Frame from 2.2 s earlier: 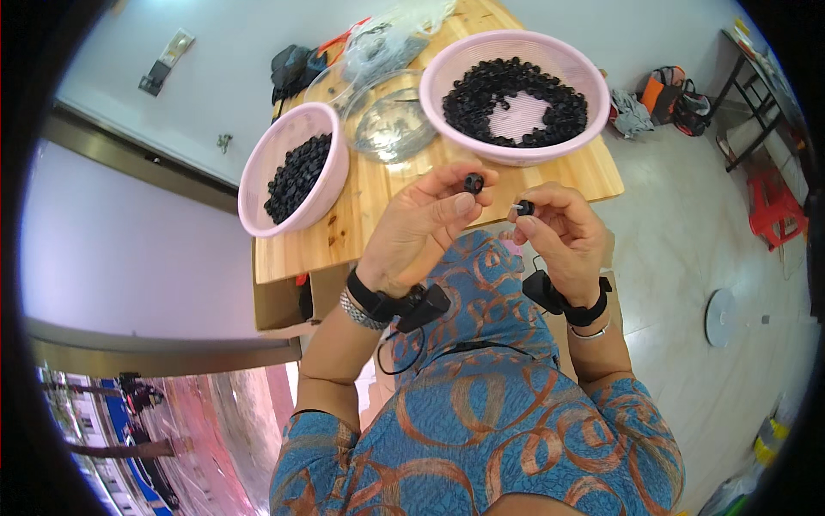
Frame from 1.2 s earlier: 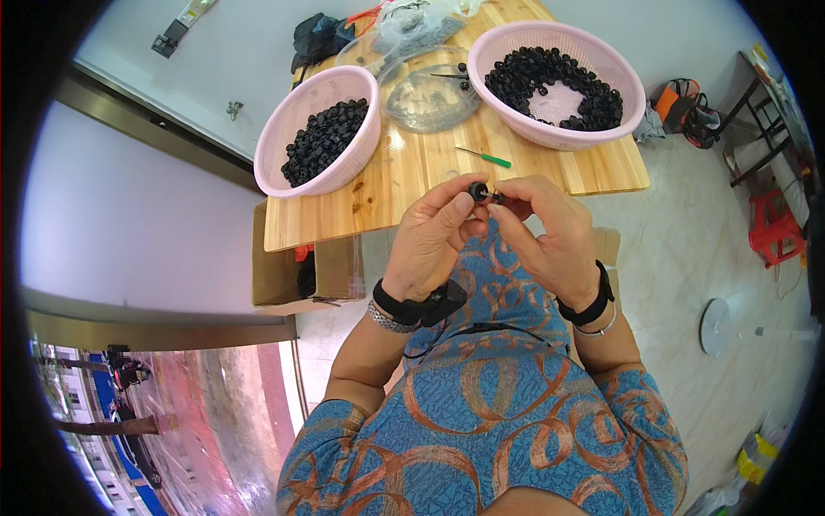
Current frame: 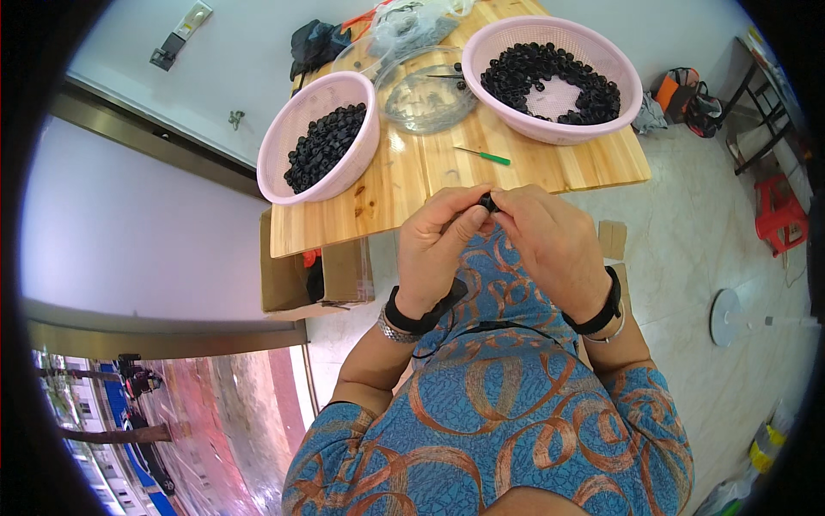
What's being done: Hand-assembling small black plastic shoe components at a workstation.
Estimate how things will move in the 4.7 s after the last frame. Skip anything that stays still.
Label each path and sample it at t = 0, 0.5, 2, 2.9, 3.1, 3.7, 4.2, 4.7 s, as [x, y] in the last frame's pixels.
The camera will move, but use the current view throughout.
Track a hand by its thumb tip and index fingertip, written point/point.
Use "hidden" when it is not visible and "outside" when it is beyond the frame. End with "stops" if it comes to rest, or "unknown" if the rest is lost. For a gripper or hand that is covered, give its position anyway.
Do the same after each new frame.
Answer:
black plastic round housing: [486, 201] [486, 206] [484, 212] [485, 211] [484, 208] [482, 206] [469, 206] [452, 188]
left hand: [481, 213]/[487, 190] [481, 218]/[486, 195] [466, 213]/[476, 199] [462, 201]/[490, 243] [459, 193]/[483, 247] [460, 199]/[472, 246] [448, 202]/[469, 241] [430, 185]/[452, 199]
right hand: [509, 220]/[507, 202] [499, 221]/[503, 196] [482, 231]/[497, 201] [489, 234]/[490, 204] [485, 229]/[479, 203] [487, 223]/[478, 199] [478, 220]/[461, 196] [466, 209]/[447, 169]

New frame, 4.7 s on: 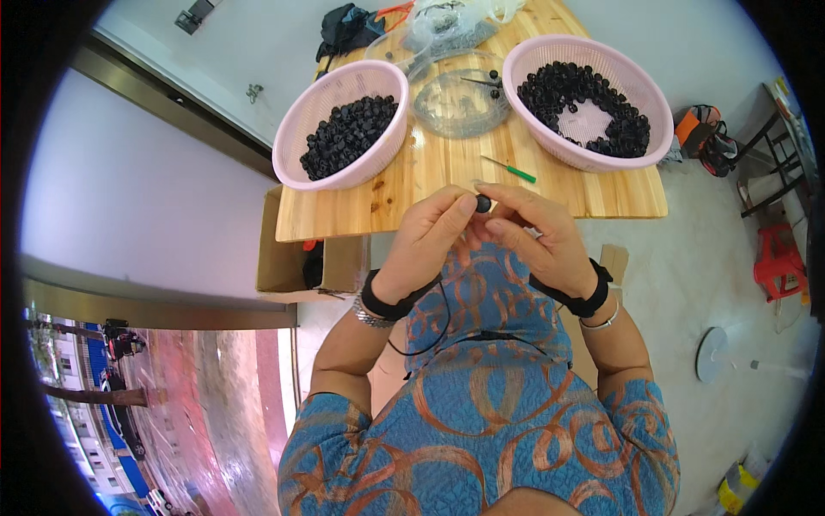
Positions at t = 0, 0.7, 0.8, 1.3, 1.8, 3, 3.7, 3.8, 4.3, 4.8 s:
black plastic round insert: hidden hidden hidden hidden hidden hidden [444, 39] [465, 73] [479, 197] [499, 246]
tiny metal wire spring: hidden hidden hidden hidden hidden hidden hidden hidden [513, 211] [507, 250]
left hand: [463, 197]/[480, 214] [422, 71]/[421, 65] [437, 83]/[440, 77] [443, 100]/[446, 99] [461, 95]/[457, 96] [391, 79]/[391, 68] [437, 37]/[443, 35] [454, 74]/[464, 68] [476, 210]/[480, 183] [496, 259]/[492, 233]
right hand: [495, 227]/[483, 184] [500, 245]/[490, 217] [508, 247]/[498, 220] [535, 248]/[526, 225] [526, 213]/[520, 189] [532, 207]/[529, 193] [548, 197]/[546, 188] [552, 197]/[548, 183] [533, 226]/[525, 211] [524, 259]/[519, 248]

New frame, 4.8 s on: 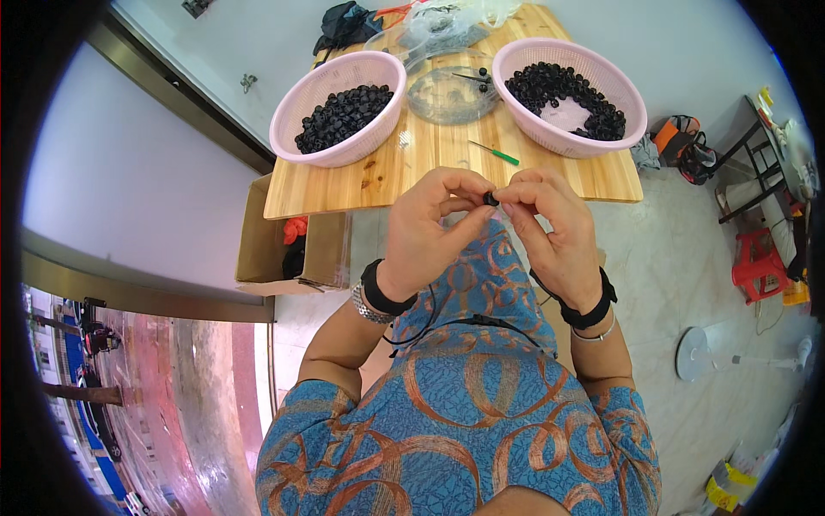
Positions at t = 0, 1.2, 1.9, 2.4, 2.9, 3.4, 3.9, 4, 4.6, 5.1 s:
black plastic round insert: [490, 199] [503, 172] [468, 169] [457, 154] [454, 182] [461, 181] [467, 176] [466, 176] [498, 172] [512, 171]
black plastic round housing: hidden hidden hidden [496, 144] [460, 189] [463, 198] [465, 192] [466, 192] [451, 189] [461, 185]
tiny metal wire spring: [498, 200] [508, 171] [474, 169] hidden hidden hidden hidden hidden hidden hidden
left hand: [487, 211]/[483, 186] [494, 176]/[499, 158] [456, 173]/[463, 161] [444, 161]/[454, 148] [446, 190]/[453, 175] [447, 189]/[456, 172] [456, 187]/[462, 172] [456, 187]/[459, 173] [435, 179]/[451, 176] [448, 186]/[460, 175]
right hand: [513, 210]/[509, 197] [577, 95]/[582, 92] [561, 113]/[568, 114] [507, 151]/[513, 146] [467, 198]/[461, 180] [469, 190]/[463, 169] [475, 183]/[472, 172] [474, 186]/[471, 171] [503, 179]/[497, 163] [518, 179]/[512, 161]

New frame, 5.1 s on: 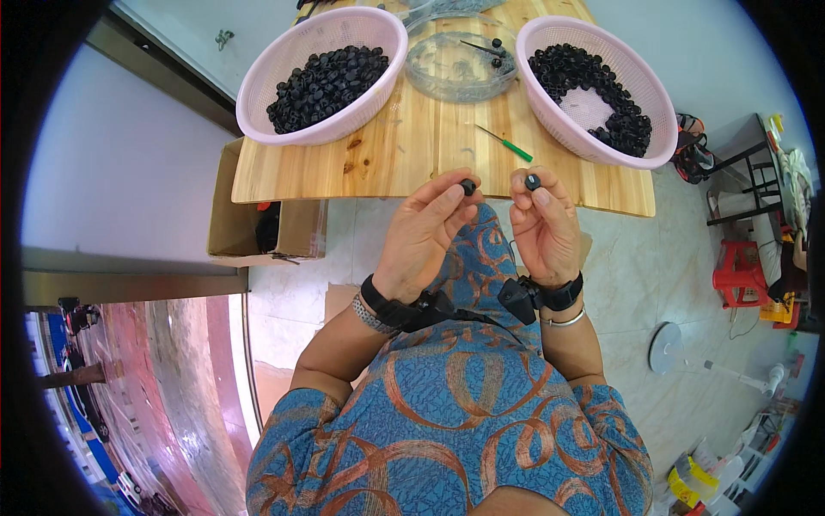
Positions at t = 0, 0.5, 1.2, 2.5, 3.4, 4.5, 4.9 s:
black plastic round insert: [532, 182] [532, 189] [496, 194] [486, 199] [486, 204] hidden hidden
black plastic round housing: [467, 187] [469, 193] [466, 185] [463, 190] [468, 196] [472, 224] [471, 217]
left hand: [452, 189]/[466, 174] [453, 197]/[464, 179] [454, 197]/[460, 170] [451, 200]/[461, 174] [461, 208]/[468, 180] [455, 228]/[467, 208] [451, 222]/[464, 203]
right hand: [539, 193]/[533, 170] [538, 201]/[538, 177] [498, 208]/[503, 185] [489, 213]/[499, 195] [496, 212]/[503, 201] [478, 248]/[500, 225] [478, 239]/[498, 214]

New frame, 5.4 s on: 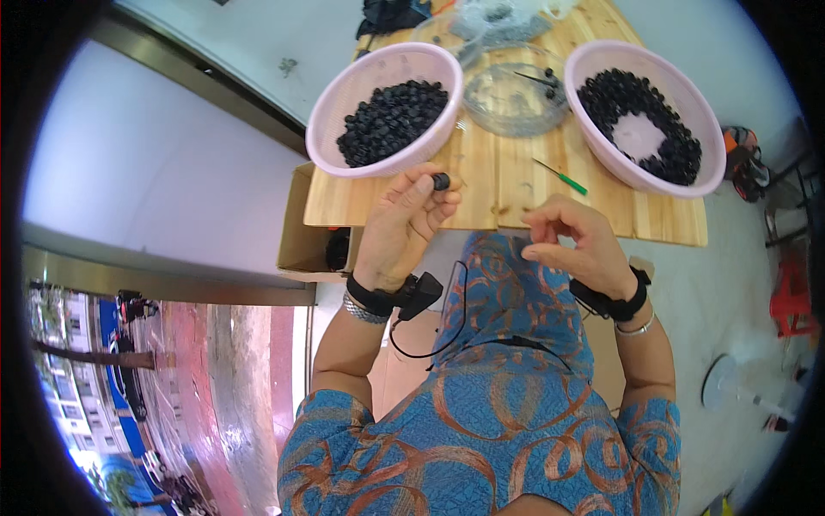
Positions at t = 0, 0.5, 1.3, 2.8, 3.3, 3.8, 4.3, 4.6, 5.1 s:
black plastic round housing: [440, 182] [365, 122] hidden hidden hidden hidden hidden hidden hidden
black plastic round insert: hidden hidden hidden [502, 46] [510, 140] hidden hidden hidden hidden
left hand: [421, 179]/[438, 168] [343, 120]/[368, 112] [367, 70]/[379, 70] [498, 46]/[506, 40] [491, 141]/[516, 123] [435, 15]/[440, 15] [440, 34]/[437, 39] [455, 52]/[455, 49] [459, 31]/[450, 28]
right hand: [530, 260]/[528, 229] [539, 224]/[540, 214] [543, 229]/[546, 217] [592, 238]/[594, 221] [648, 151]/[647, 136] [633, 172]/[626, 163] [632, 179]/[633, 170] [627, 176]/[625, 167] [631, 153]/[630, 155]

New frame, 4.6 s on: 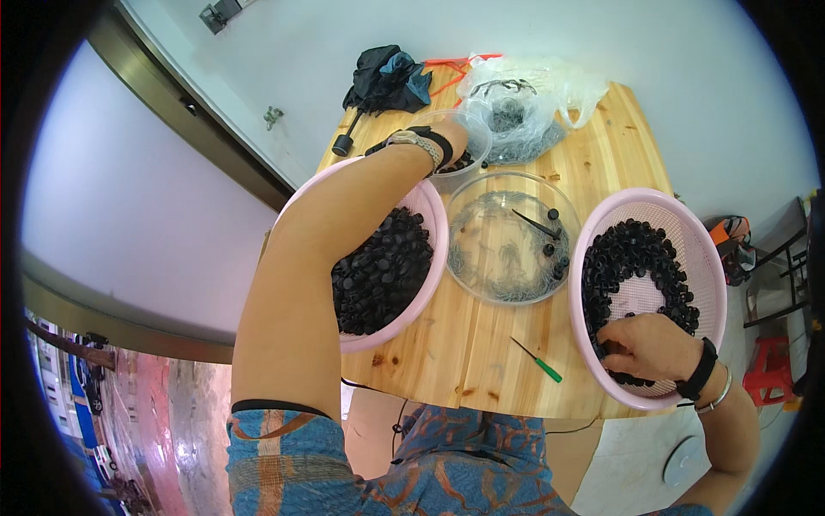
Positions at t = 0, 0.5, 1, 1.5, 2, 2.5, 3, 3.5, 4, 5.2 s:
black plastic round insert: hidden hidden hidden hidden hidden hidden [446, 397] [474, 435] [492, 448] hidden
tiny metal wire spring: hidden hidden hidden hidden hidden hidden [478, 370] [481, 445] [495, 458] [507, 425]
left hand: [448, 155]/[449, 149] [456, 134]/[447, 126] [432, 293]/[443, 277] [477, 433]/[489, 426] [458, 429]/[473, 426] [440, 422]/[453, 416] [429, 402]/[448, 383] [460, 442]/[473, 420] [477, 455]/[488, 437] [452, 370]/[453, 368]
right hand: [608, 365]/[611, 347] [622, 331]/[620, 330] [585, 253]/[586, 249] [520, 237]/[518, 225] [473, 234]/[479, 225] [483, 232]/[488, 220] [488, 373]/[484, 357] [495, 451]/[495, 442] [508, 463]/[511, 455] [514, 431]/[522, 422]

